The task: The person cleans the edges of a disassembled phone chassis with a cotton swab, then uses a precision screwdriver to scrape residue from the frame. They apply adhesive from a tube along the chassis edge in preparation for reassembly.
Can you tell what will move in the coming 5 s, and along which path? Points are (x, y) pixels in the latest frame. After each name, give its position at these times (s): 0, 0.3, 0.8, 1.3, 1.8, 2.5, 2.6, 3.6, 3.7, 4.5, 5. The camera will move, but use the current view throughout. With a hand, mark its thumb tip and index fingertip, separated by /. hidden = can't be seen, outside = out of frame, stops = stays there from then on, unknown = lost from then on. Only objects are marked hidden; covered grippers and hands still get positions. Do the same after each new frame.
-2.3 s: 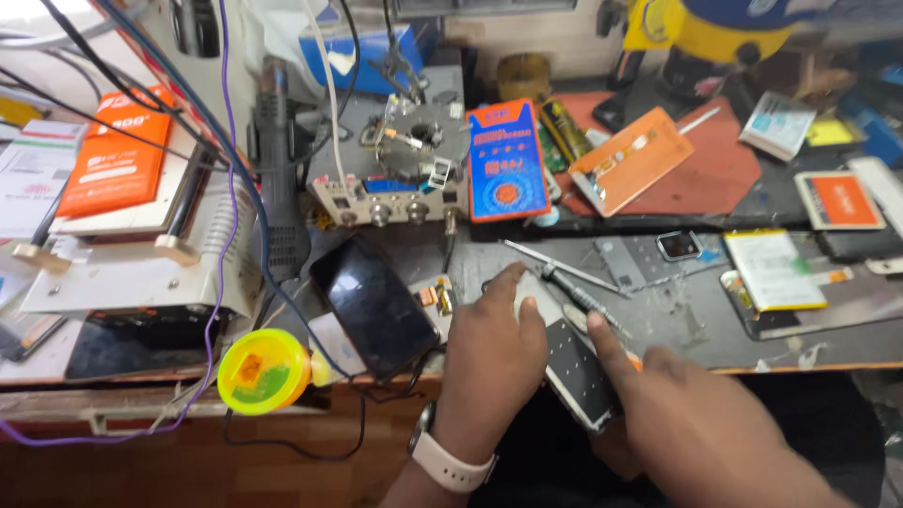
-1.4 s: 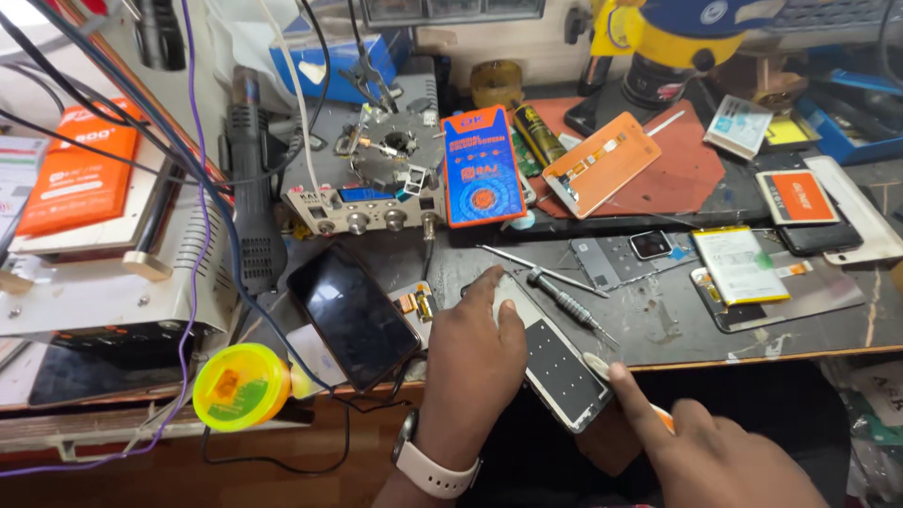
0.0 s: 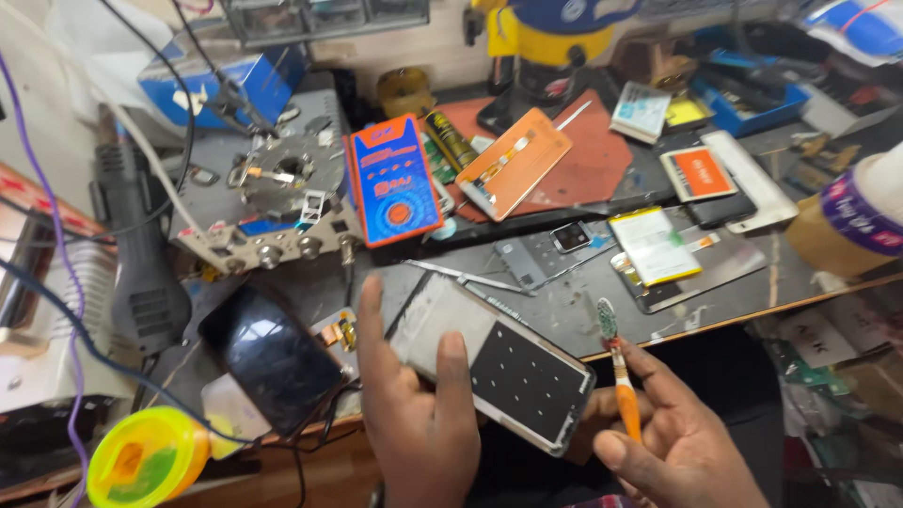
silver and black phone chassis: (491, 363) (547, 434) (615, 489) (599, 486) (601, 497) (581, 486) (574, 463) (454, 381) (463, 377) hidden hidden
orange and white toothbrush: (622, 381) (677, 367) (645, 364) (639, 385) (663, 398) (698, 370) (639, 376) (628, 186) (623, 169) hidden hidden
left hand: (454, 344)/(379, 287) (386, 344)/(463, 294) (588, 471)/(594, 484) (584, 456)/(600, 472) (585, 487)/(584, 499) (574, 458)/(567, 476) (567, 441)/(568, 460) (419, 316)/(441, 311) (429, 313)/(447, 313) (458, 299)/(455, 298) outside
right hand: (616, 453)/(615, 355) (656, 433)/(643, 348) (649, 410)/(621, 374) (671, 405)/(632, 366) (646, 442)/(611, 429) (652, 401)/(620, 391) (650, 385)/(627, 373) (645, 186)/(629, 175) (636, 169)/(621, 157) (259, 435)/(245, 430) outside

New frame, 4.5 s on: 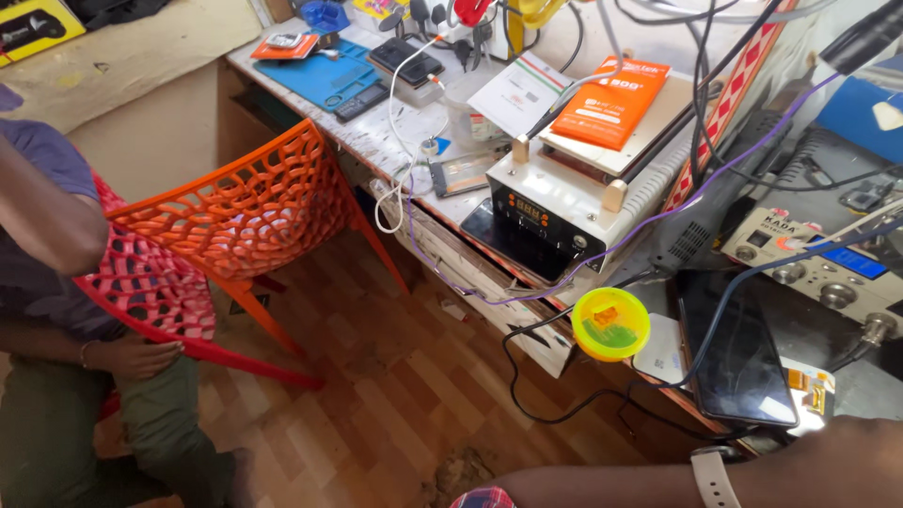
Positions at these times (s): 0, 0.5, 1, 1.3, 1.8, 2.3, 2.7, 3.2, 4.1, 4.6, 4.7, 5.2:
left hand: outside (460, 120)/(432, 76) outside outside outside outside outside outside outside outside outside outside
right hand: (635, 387)/(626, 373) (513, 401)/(508, 385) outside/(173, 499) outside outside outside outside outside outside outside outside outside

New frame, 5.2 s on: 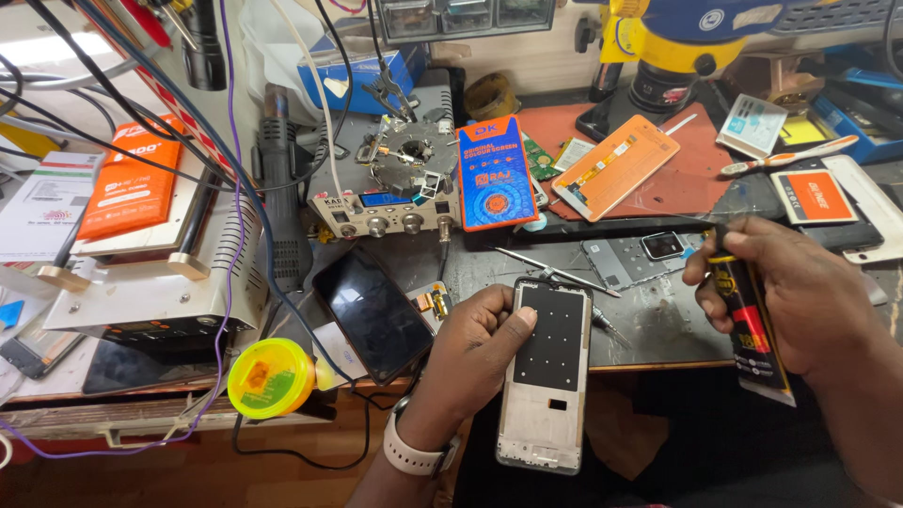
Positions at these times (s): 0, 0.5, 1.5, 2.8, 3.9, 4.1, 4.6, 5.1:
silver and black phone chassis: (545, 378) (544, 378) (544, 377) (548, 375) (528, 356) (531, 354) stops
black and yellow adhesive tube: (748, 322) (750, 308) (768, 269) hidden (691, 350) (652, 365) (620, 395) (612, 400)
small black tube cap: (720, 234) (722, 221) (729, 176) (704, 180) stops
left hand: (530, 314)/(538, 323) (530, 316)/(538, 325) (532, 317)/(540, 325) (525, 312)/(536, 318) (488, 273)/(538, 269) (504, 284)/(548, 275) (515, 283)/(552, 274) (515, 285)/(552, 274)
right hand: (744, 229)/(713, 247) (742, 219)/(718, 244) (734, 181)/(725, 224) (673, 409)/(667, 361) (740, 376)/(750, 332) (703, 380)/(710, 336) (666, 394)/(662, 354) (662, 400)/(653, 360)

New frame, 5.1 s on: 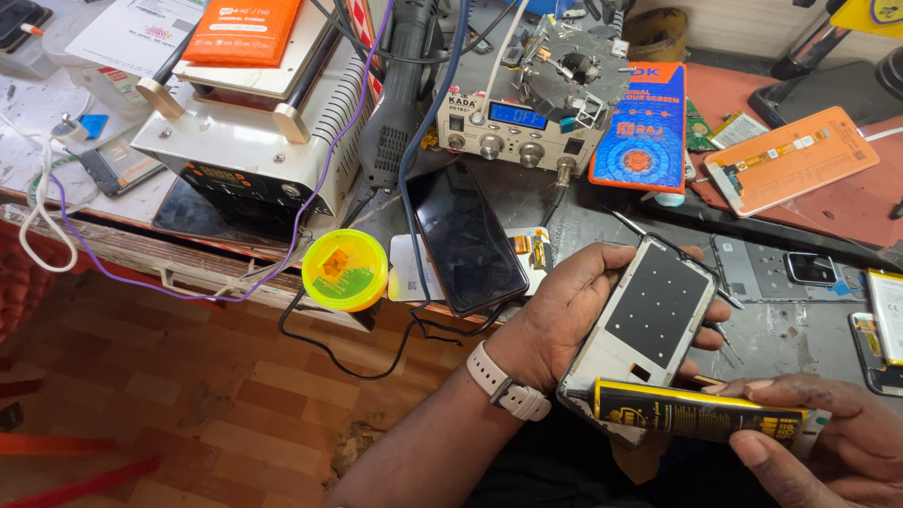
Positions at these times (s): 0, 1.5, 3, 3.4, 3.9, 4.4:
black and yellow adhesive tube: (698, 415) (705, 393) (713, 363) (716, 365) (717, 356) (731, 338)
left hand: (637, 259)/(697, 261) (602, 224)/(689, 268) (587, 217)/(695, 266) (587, 213)/(703, 262) (583, 214)/(701, 258) (580, 214)/(698, 261)
right hand: (758, 435)/(764, 391) (754, 414)/(765, 379) (768, 386)/(774, 345) (770, 390)/(773, 351) (766, 382)/(768, 344) (777, 361)/(784, 323)

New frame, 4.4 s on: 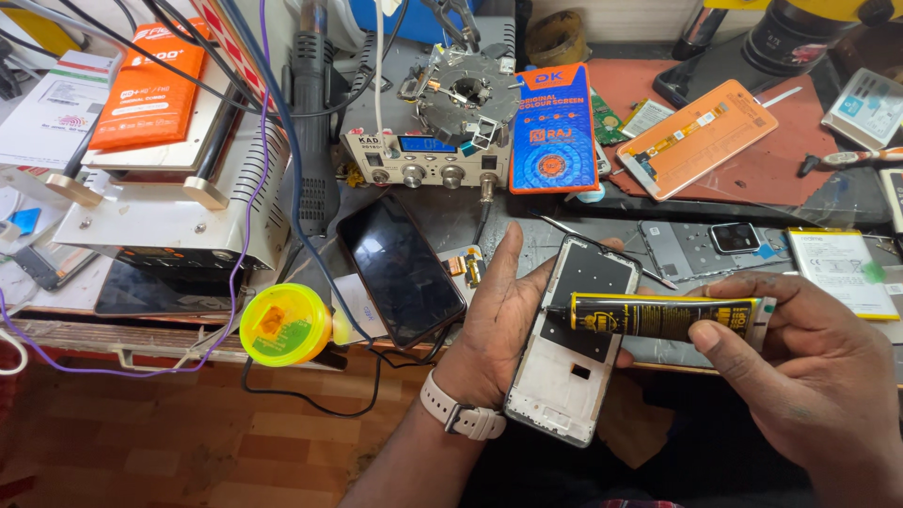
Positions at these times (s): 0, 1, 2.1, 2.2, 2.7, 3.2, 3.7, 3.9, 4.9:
black and yellow adhesive tube: (663, 316) (675, 274) (686, 259) (688, 259) (703, 266) (714, 267) (691, 259) (717, 270) (650, 412)
right hand: (705, 331)/(708, 293) (716, 292)/(727, 255) (725, 279)/(742, 245) (725, 279)/(744, 244) (741, 287)/(762, 249) (752, 291)/(766, 254) (726, 287)/(745, 247) (758, 293)/(777, 257) (701, 420)/(722, 379)

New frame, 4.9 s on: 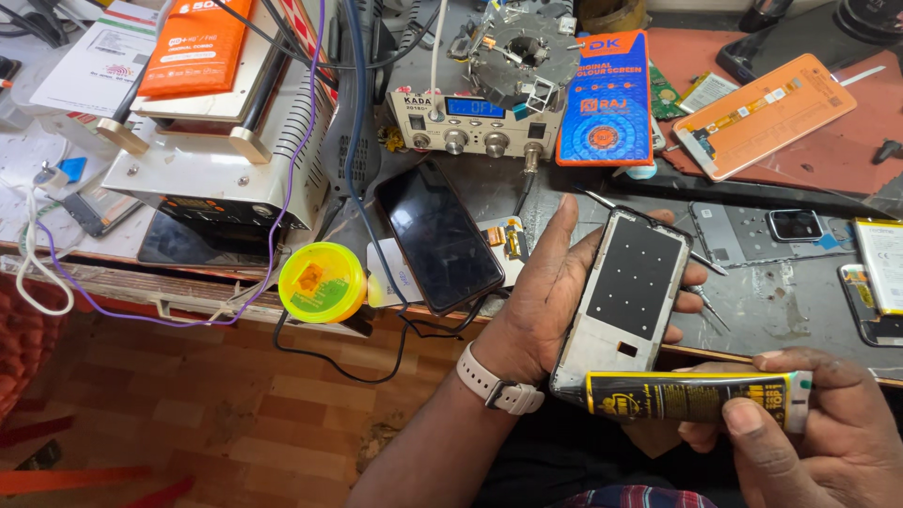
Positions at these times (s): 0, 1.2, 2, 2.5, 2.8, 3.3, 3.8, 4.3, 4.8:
silver and black phone chassis: (621, 313) (626, 319) (626, 318) (625, 319) (625, 318) (624, 319) (624, 319) (622, 324) (766, 423)
black and yellow adhesive tube: (689, 397) (707, 420) (716, 425) (723, 429) (730, 430) (746, 440) (763, 450) (848, 386) outside
left hand: (559, 203)/(659, 232) (598, 221)/(668, 235) (597, 222)/(668, 239) (596, 218)/(668, 236) (597, 217)/(669, 237) (596, 218)/(668, 237) (596, 218)/(677, 232) (590, 220)/(670, 218) (675, 341)/(712, 275)
right hand: (744, 408)/(770, 368) (755, 422)/(784, 379) (765, 433)/(800, 398) (776, 434)/(808, 404) (783, 438)/(815, 406) (790, 446)/(823, 415) (810, 453)/(854, 421) outside outside

